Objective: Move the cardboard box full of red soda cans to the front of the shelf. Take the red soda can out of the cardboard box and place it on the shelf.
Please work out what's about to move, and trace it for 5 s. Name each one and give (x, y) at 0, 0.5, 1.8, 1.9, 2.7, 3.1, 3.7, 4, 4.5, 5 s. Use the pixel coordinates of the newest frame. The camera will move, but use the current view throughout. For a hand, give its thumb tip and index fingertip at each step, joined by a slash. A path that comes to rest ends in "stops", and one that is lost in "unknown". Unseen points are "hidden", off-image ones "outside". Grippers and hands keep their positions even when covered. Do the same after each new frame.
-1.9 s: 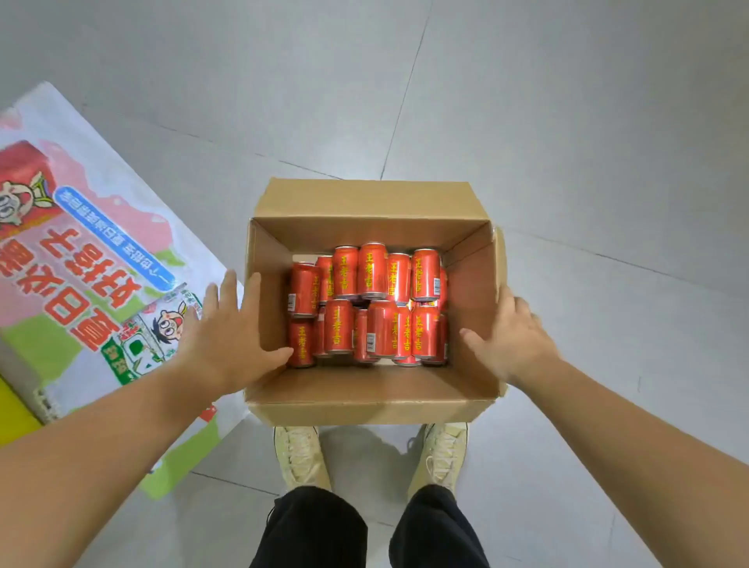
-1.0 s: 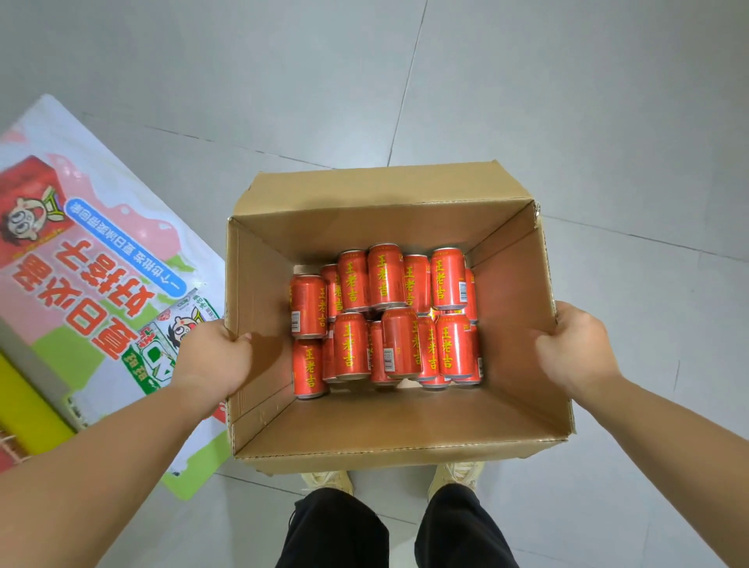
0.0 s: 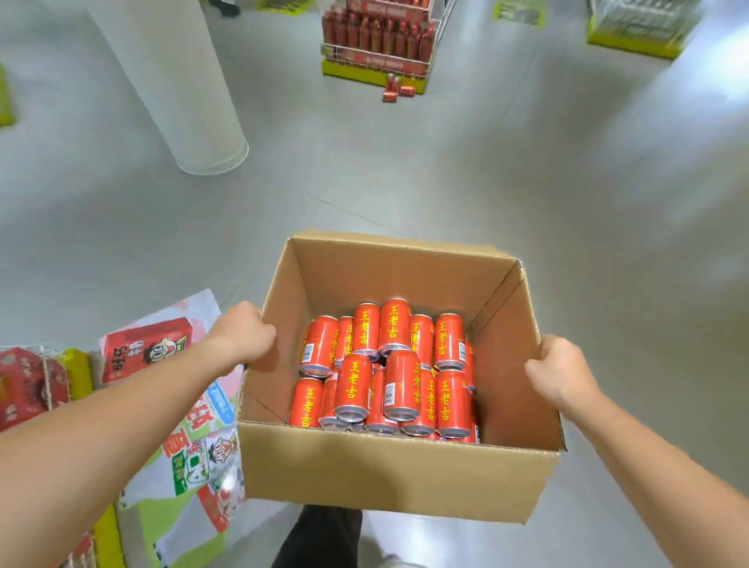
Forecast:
open cardboard box: (396, 377) (348, 202) outside outside outside (334, 4) (342, 48) (343, 56) stops
left hand: (262, 334)/(256, 346) (246, 175)/(241, 177) outside outside outside outside (316, 43)/(314, 45) (318, 52)/(316, 53) (323, 46)/(321, 47) (336, 69)/(332, 71)
right hand: (543, 370)/(537, 370) (465, 199)/(457, 199) outside outside outside (366, 9)/(364, 9) (369, 53)/(368, 52) (369, 62)/(368, 62) (366, 55)/(369, 56) (348, 66)/(352, 69)

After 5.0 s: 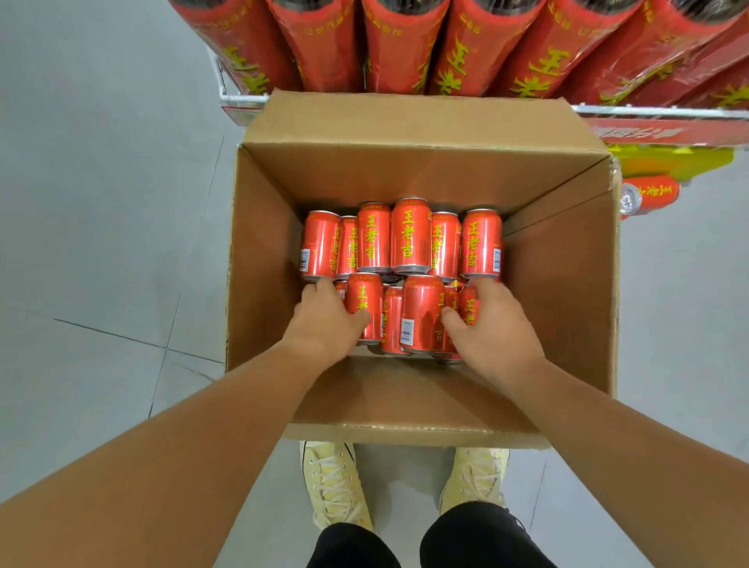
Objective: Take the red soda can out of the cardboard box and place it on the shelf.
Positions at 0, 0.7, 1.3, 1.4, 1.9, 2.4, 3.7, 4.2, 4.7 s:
red soda can: (364, 307) (365, 309) (308, 199) (249, 65) hidden hidden hidden hidden hidden
red soda can: (421, 313) (422, 314) (541, 185) (688, 17) hidden hidden hidden hidden hidden
left hand: (371, 310)/(341, 282) (382, 309)/(364, 297) (364, 198)/(312, 165) (342, 57)/(279, 27) unknown
right hand: (443, 307)/(461, 283) (407, 304)/(427, 295) (494, 157)/(531, 168) outside/(653, 12) unknown

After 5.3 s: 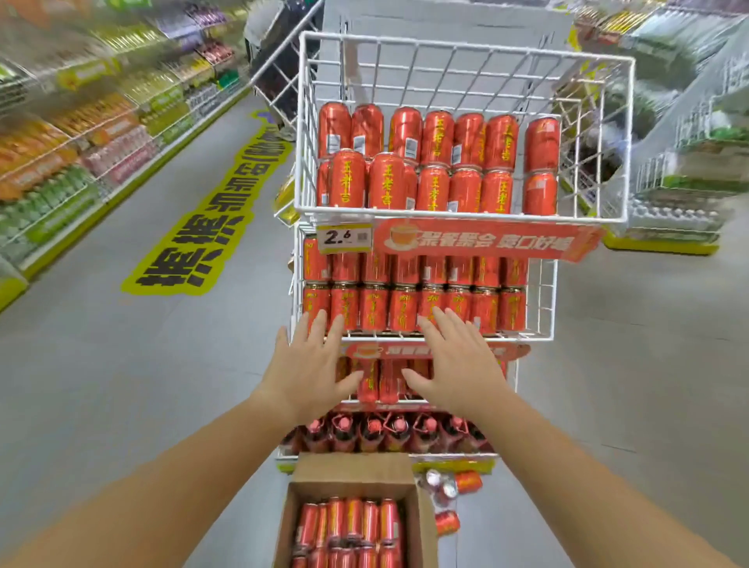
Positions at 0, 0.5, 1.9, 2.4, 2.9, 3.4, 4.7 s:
red soda can: (353, 519) (353, 519) (357, 516) (344, 511) (338, 488) (335, 414) (420, 155)
red soda can: (389, 521) (389, 521) (388, 517) (382, 514) (384, 487) (398, 425) (479, 169)
left hand: (362, 369)/(333, 322) (357, 487)/(334, 446) (367, 529)/(347, 512) (356, 526)/(342, 512) (352, 499)/(335, 486) (362, 416)/(339, 409) (448, 157)/(418, 135)
right hand: (401, 365)/(420, 313) (391, 495)/(401, 453) (378, 522)/(389, 519) (373, 521)/(382, 511) (376, 497)/(381, 482) (388, 439)/(396, 419) (471, 169)/(488, 156)

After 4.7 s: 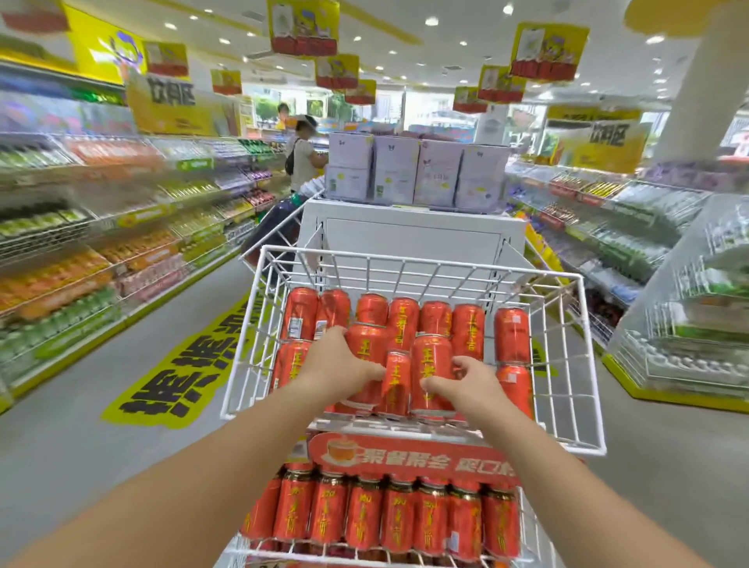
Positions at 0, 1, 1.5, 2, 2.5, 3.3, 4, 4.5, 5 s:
red soda can: (363, 367) (381, 382) stops
red soda can: (432, 376) (419, 385) stops
left hand: (389, 373)/(360, 347) (401, 397)/(374, 342) (401, 400)/(376, 328) (365, 451)/(344, 376) outside/(273, 474) outside outside outside outside
right hand: (417, 383)/(443, 360) (410, 395)/(424, 373) (413, 390)/(432, 363) (380, 443)/(413, 386) outside/(359, 491) outside outside outside outside

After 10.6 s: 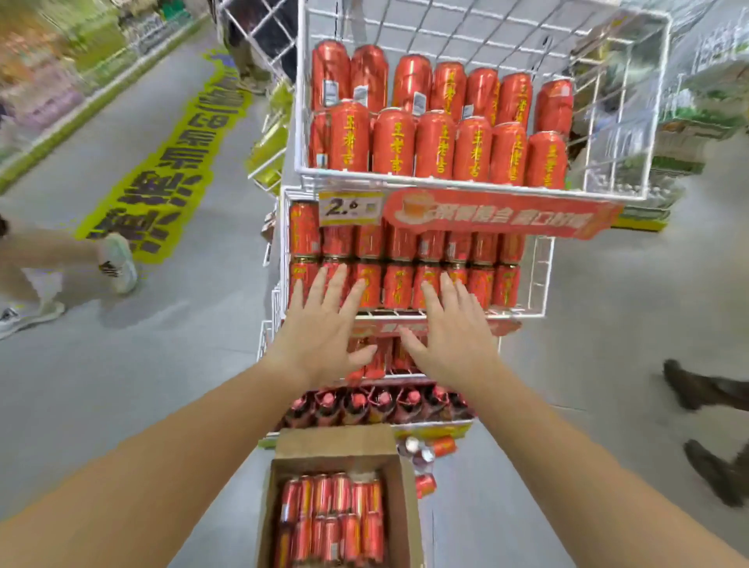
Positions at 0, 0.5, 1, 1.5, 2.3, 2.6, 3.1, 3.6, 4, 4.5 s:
red soda can: (331, 540) (331, 540) (331, 540) (330, 541) (328, 514) (330, 484) (340, 401) (351, 267) (381, 95) (383, 6)
red soda can: (372, 536) (372, 536) (372, 536) (368, 529) (368, 515) (372, 481) (394, 411) (444, 292) (506, 168) (455, 26)
left hand: (379, 345)/(357, 281) (334, 468)/(316, 423) (334, 532)/(319, 497) (334, 545)/(323, 537) (337, 526)/(320, 510) (340, 494)/(319, 478) (354, 414)/(338, 406) (377, 285)/(348, 271) (406, 138)/(373, 112) (392, 50)/(377, 41)
right hand: (401, 325)/(427, 281) (363, 457)/(377, 422) (357, 522)/(367, 495) (361, 531)/(376, 513) (359, 518)/(372, 504) (361, 486)/(375, 470) (377, 412)/(399, 401) (416, 287)/(449, 279) (465, 163)/(503, 158) (421, 21)/(442, 42)

